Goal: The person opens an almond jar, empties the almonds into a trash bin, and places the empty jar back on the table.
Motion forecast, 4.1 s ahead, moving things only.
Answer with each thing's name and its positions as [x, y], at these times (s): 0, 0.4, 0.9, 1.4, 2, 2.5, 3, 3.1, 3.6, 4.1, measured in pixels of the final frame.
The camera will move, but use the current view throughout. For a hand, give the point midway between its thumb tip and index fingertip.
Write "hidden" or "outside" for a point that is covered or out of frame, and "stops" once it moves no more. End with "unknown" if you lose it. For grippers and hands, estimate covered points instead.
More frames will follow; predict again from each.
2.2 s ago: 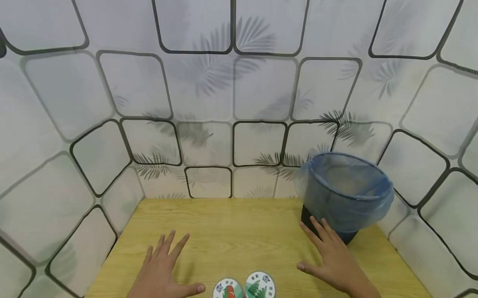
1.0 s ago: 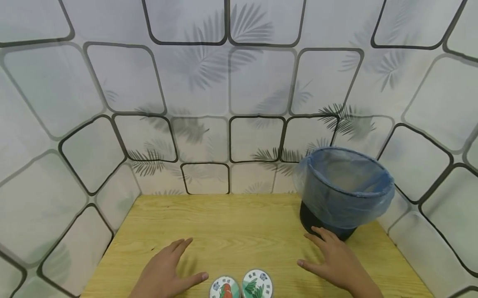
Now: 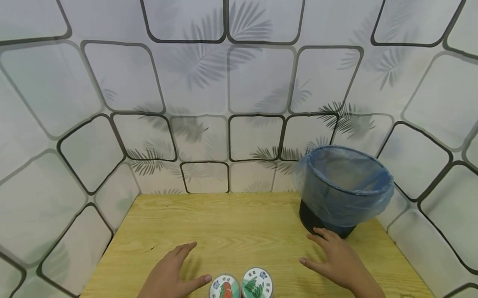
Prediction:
left hand: [203, 257] [206, 256] [210, 256] [213, 254] [216, 249] [217, 243] [223, 241] [224, 240] [230, 237] [240, 234]
right hand: [301, 246] [303, 245] [307, 242] [310, 240] [317, 236] [323, 233] [330, 231] [332, 229] [340, 225] [346, 224]

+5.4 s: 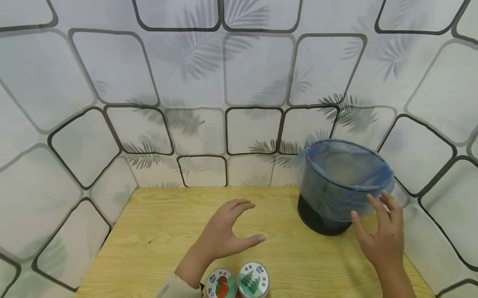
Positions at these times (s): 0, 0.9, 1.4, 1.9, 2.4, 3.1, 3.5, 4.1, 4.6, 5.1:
left hand: [261, 220] [280, 208] [294, 204] [305, 196] [311, 186] [323, 180] [326, 175] [331, 174] stops
right hand: [362, 204] [362, 199] [364, 196] [364, 192] [360, 186] [355, 182] [349, 180] stops

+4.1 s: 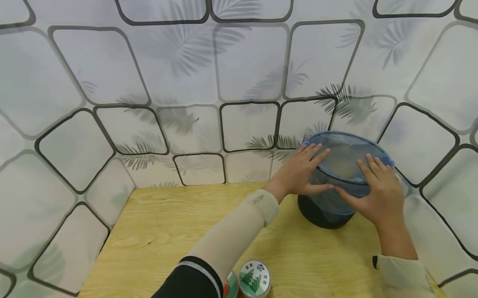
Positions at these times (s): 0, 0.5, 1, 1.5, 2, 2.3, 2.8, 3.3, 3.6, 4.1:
black trash bin with blue liner: [341, 179] [341, 178] [340, 179] [337, 180] [330, 179] [321, 179] [307, 179] [295, 180] [286, 182] [269, 181]
left hand: [330, 168] [331, 171] [333, 171] [332, 171] [326, 170] [320, 172] [306, 173] [293, 174] [284, 176] [268, 176]
right hand: [348, 174] [347, 174] [347, 175] [345, 175] [339, 173] [331, 173] [318, 174] [304, 175] [295, 176] [280, 176]

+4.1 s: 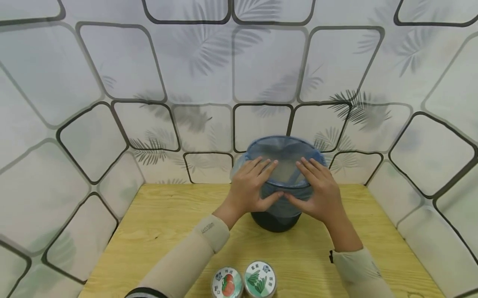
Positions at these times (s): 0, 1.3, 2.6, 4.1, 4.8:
black trash bin with blue liner: [281, 183] [263, 183] stops
left hand: [279, 178] [262, 177] stops
right hand: [292, 179] [273, 179] unknown

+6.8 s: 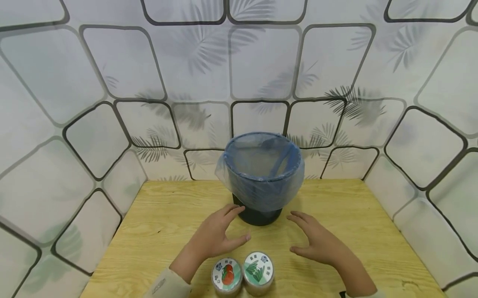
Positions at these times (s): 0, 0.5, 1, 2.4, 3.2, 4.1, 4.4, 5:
almond jar with green-and-white lid: [258, 272] [258, 272] [258, 272] [262, 271] [263, 272] [265, 268] [265, 263] [266, 257]
left hand: [248, 221] [255, 234] [266, 247] [272, 269] [272, 272] [274, 266] [274, 261] [275, 255]
right hand: [288, 231] [281, 244] [276, 253] [264, 264] [263, 271] [261, 269] [262, 266] [260, 257]

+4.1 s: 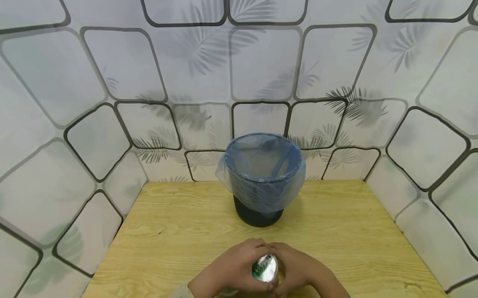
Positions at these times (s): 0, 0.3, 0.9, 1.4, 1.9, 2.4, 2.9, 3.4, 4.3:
almond jar with green-and-white lid: [266, 270] [266, 264] [268, 259] [268, 256] [270, 252] [272, 258] [270, 258] [270, 254] [270, 259]
left hand: [275, 268] [275, 263] [276, 257] [277, 255] [278, 252] [279, 257] [278, 257] [276, 252] [276, 258]
right hand: [262, 271] [263, 267] [261, 259] stops

